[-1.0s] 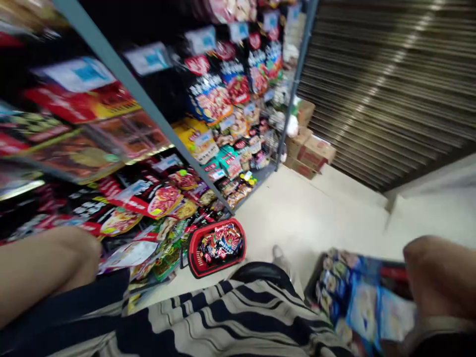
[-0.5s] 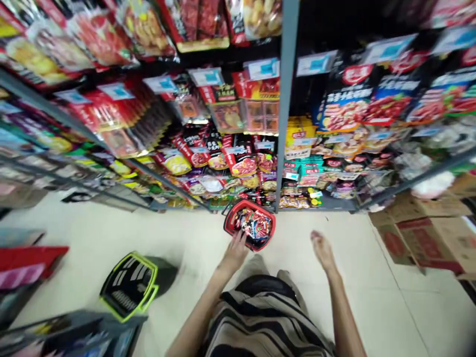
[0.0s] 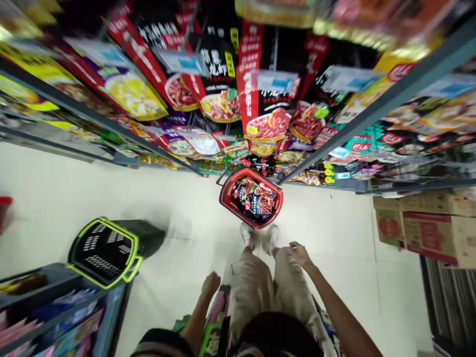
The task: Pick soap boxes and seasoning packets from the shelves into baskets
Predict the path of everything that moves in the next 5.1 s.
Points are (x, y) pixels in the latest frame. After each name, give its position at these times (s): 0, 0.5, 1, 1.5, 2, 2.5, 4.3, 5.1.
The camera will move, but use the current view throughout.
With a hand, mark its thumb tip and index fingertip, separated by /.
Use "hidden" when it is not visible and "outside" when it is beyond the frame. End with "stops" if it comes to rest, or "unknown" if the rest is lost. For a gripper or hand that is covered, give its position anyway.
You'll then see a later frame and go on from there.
black and blue crayfish seasoning packet: (262, 201) (258, 200) (258, 211) (283, 310) hidden hidden outside (300, 326)
right hand: (287, 246)/(287, 246) (259, 201)/(260, 195) (262, 210)/(265, 204) unknown

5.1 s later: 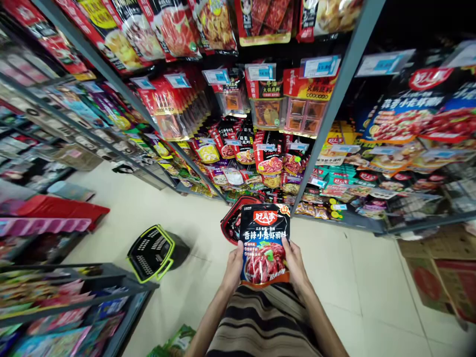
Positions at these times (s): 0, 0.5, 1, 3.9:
black and blue crayfish seasoning packet: (265, 244) (248, 244) (190, 245) outside
right hand: (283, 240)/(276, 243) (261, 242)/(259, 243) (200, 244)/(204, 245) outside

